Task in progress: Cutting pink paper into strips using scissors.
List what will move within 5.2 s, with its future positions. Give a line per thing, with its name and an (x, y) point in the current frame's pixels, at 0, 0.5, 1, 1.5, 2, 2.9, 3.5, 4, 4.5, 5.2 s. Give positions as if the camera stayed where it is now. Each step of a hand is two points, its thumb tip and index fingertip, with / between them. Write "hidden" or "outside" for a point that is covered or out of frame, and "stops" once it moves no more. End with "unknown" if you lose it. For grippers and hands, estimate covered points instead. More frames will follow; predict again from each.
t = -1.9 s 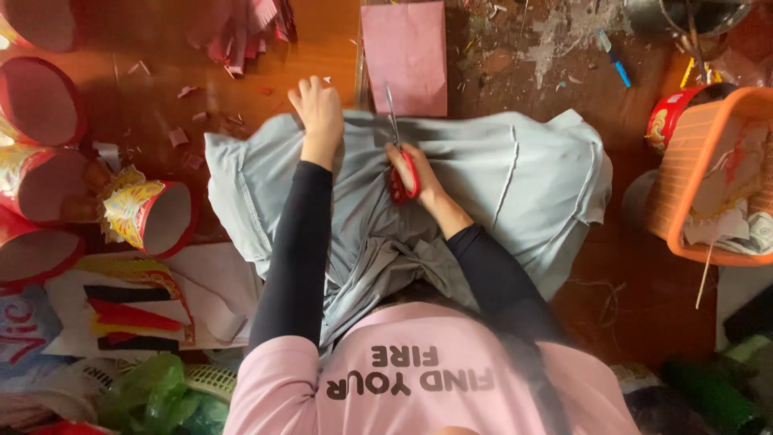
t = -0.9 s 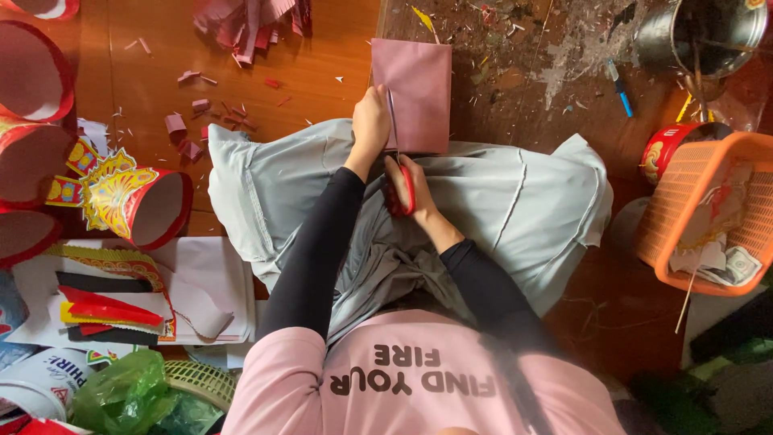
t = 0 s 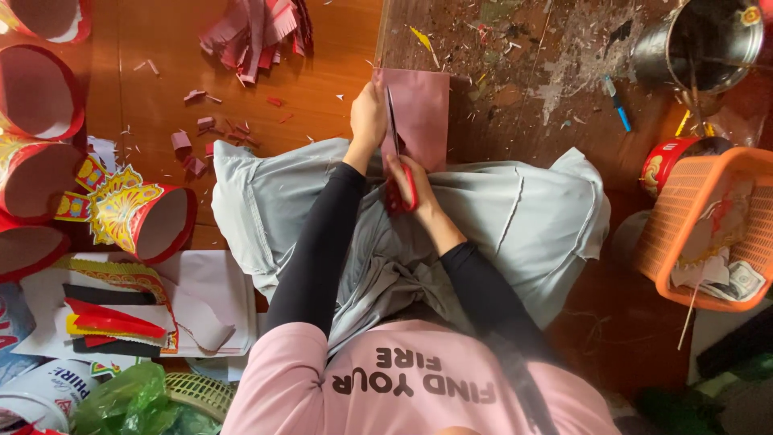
red-handled scissors: (397, 152) (396, 141) (368, 160) (276, 222) (209, 202) (257, 206) (284, 210) (285, 210) (288, 210) (280, 217)
folded pink paper sheet: (414, 118) (418, 123) (382, 106) stops
narrow pink paper strip: hidden hidden (346, 127) (199, 196) (118, 197) (200, 209) (243, 201) (250, 190) stops
left hand: (381, 80)/(380, 95) (383, 83)/(384, 93) (331, 94)/(341, 97) (189, 201)/(205, 193) (121, 197)/(146, 193) (204, 210)/(218, 214) (235, 209)/(247, 212) (248, 202)/(250, 215) (249, 206)/(254, 222) (240, 210)/(249, 222)
right hand: (392, 153)/(388, 166) (386, 142)/(384, 153) (356, 175)/(356, 174) (281, 254)/(272, 222) (216, 229)/(213, 211) (265, 227)/(266, 221) (281, 231)/(282, 224) (284, 233)/(287, 227) (286, 233)/(293, 231) (279, 242)/(275, 230)

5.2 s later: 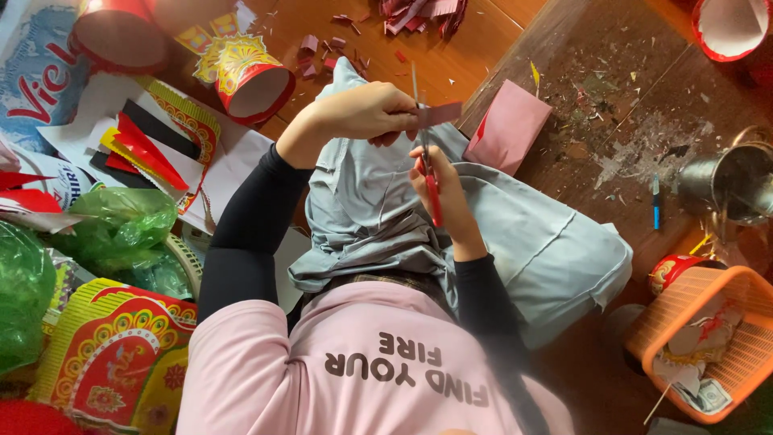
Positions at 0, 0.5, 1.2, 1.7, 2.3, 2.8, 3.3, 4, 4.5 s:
narrow pink paper strip: (435, 116) (442, 113) (444, 114) (449, 116) (449, 116) (446, 113) (449, 117) stops
left hand: (419, 123)/(406, 139) (425, 125)/(407, 142) (421, 123)/(411, 139) (427, 129)/(414, 143) (426, 128)/(414, 145) (421, 131)/(412, 142) (429, 132)/(418, 147) (434, 136)/(423, 150) (431, 136)/(431, 149)

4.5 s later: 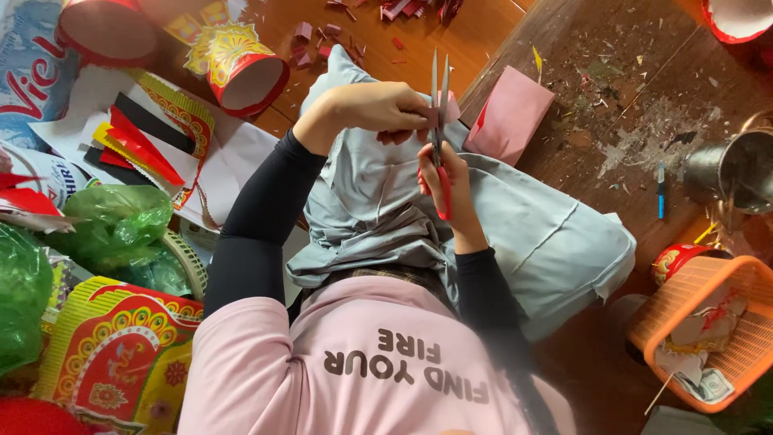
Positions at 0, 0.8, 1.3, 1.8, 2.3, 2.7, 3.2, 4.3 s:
red-handled scissors: (437, 143) (435, 143) (436, 141) (437, 142) (447, 141) (462, 139) (461, 137) (430, 36)
narrow pink paper strip: (451, 108) (447, 106) (445, 106) (447, 104) (465, 100) (484, 115) (483, 111) outside
left hand: (428, 125)/(429, 139) (432, 115)/(425, 135) (427, 115)/(422, 132) (431, 111)/(418, 130) (442, 106)/(441, 114) (462, 108)/(464, 112) (461, 101)/(459, 102) outside
right hand: (421, 160)/(421, 161) (419, 157)/(418, 163) (418, 157)/(418, 163) (420, 155)/(421, 161) (430, 154)/(430, 158) (443, 155)/(444, 151) (442, 153)/(441, 145) (422, 48)/(427, 48)

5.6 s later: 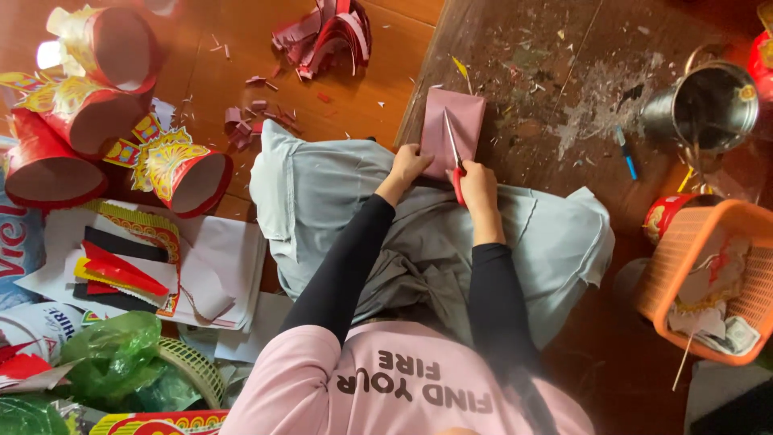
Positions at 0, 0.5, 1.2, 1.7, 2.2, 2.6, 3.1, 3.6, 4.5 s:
red-handled scissors: (457, 160) (451, 188) (444, 172) (442, 179) (434, 180) (435, 174) (432, 176) (434, 167) (360, 199)
folded pink paper sheet: (451, 133) (429, 88) (466, 107) (466, 110) (455, 134) (452, 138) (448, 145) (452, 156) (413, 161)
left hand: (432, 152)/(419, 147) (420, 120)/(420, 117) (440, 139)/(441, 133) (440, 139)/(440, 127) (433, 114)/(426, 124) (431, 117)/(425, 129) (429, 101)/(421, 111) (433, 115)/(428, 122) (284, 138)/(299, 144)
right hand: (449, 168)/(462, 171) (454, 195)/(440, 204) (444, 171)/(427, 183) (435, 178)/(431, 193) (432, 181)/(420, 194) (430, 174)/(419, 186) (426, 176)/(418, 191) (425, 167)/(419, 177) (353, 222)/(358, 220)

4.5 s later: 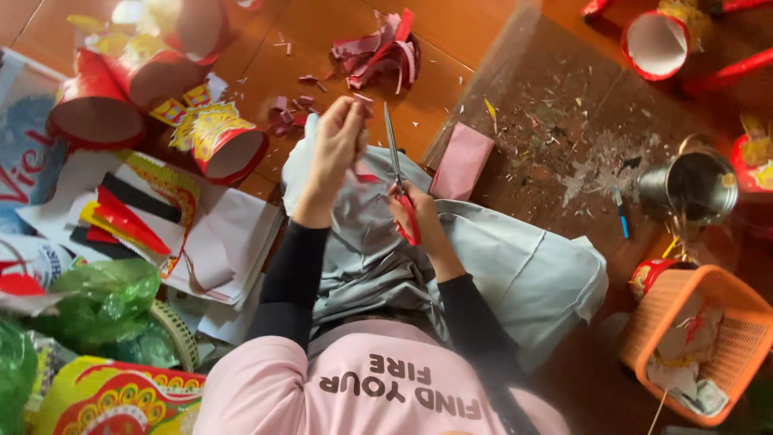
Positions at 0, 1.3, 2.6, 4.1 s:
red-handled scissors: (399, 181) (349, 154) (381, 181) (385, 186)
narrow pink paper strip: (361, 139) (293, 128) (372, 162) (379, 163)
left hand: (359, 105)/(368, 114) (298, 119)/(307, 128) (375, 163)/(369, 181) (375, 169)/(364, 185)
right hand: (388, 200)/(391, 201) (344, 176)/(343, 176) (373, 205)/(372, 192) (375, 204)/(376, 203)

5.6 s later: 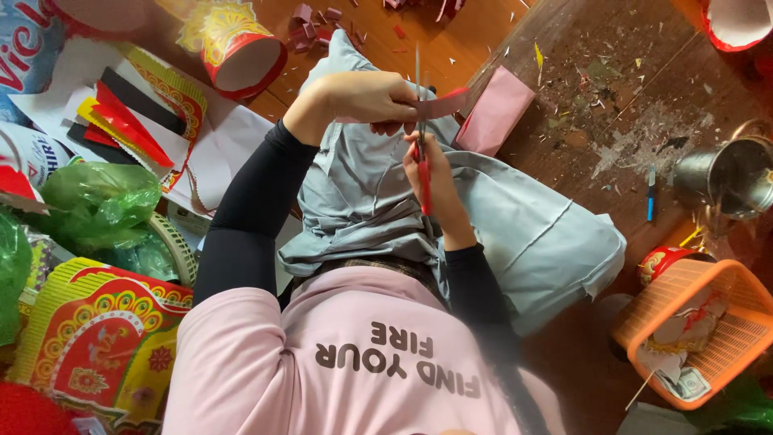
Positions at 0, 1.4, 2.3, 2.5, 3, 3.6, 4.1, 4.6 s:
left hand: (416, 118)/(406, 133) (418, 112)/(405, 131) (416, 107)/(404, 124) (416, 111)/(405, 129) (422, 118)/(408, 133) (422, 118)/(411, 134) (424, 116)/(414, 132) (429, 112)/(424, 128)

